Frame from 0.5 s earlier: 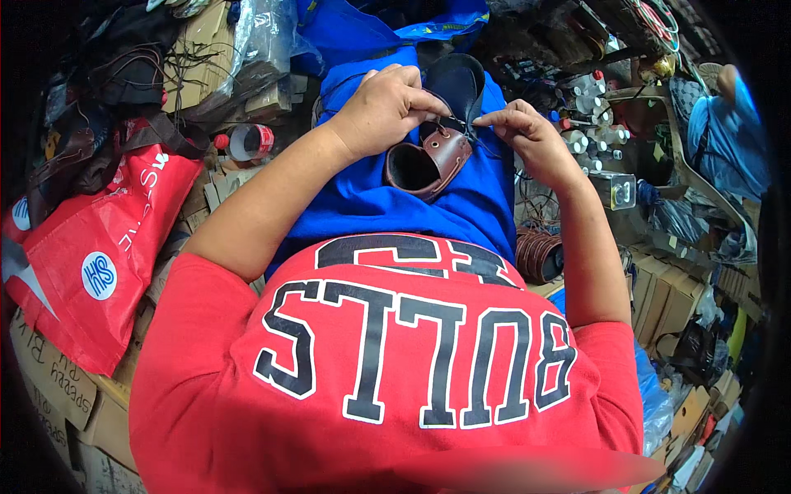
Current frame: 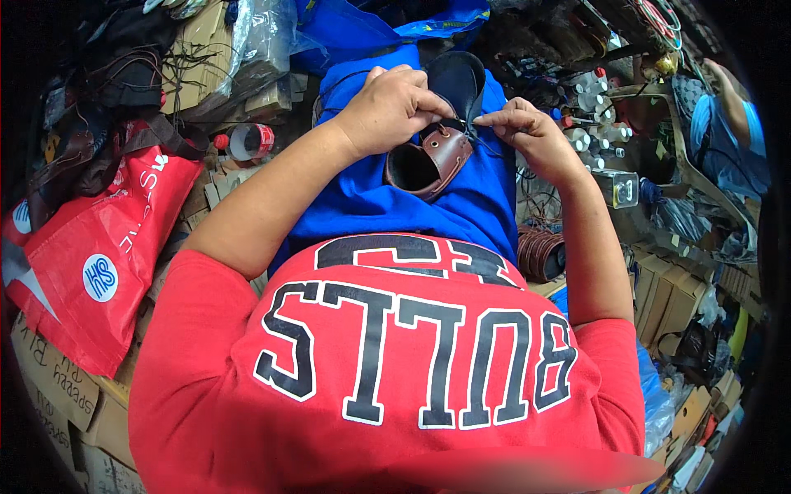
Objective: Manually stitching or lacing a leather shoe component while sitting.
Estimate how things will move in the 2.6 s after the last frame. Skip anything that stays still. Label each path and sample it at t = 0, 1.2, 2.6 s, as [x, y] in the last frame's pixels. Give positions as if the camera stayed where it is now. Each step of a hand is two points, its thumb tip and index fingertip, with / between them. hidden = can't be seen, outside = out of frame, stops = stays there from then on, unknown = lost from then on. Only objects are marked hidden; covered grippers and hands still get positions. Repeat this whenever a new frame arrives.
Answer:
left hand: [433, 117]/[448, 115] [428, 117]/[448, 113] [433, 115]/[432, 109]
right hand: [504, 138]/[479, 121] [491, 139]/[479, 119] [485, 129]/[491, 127]

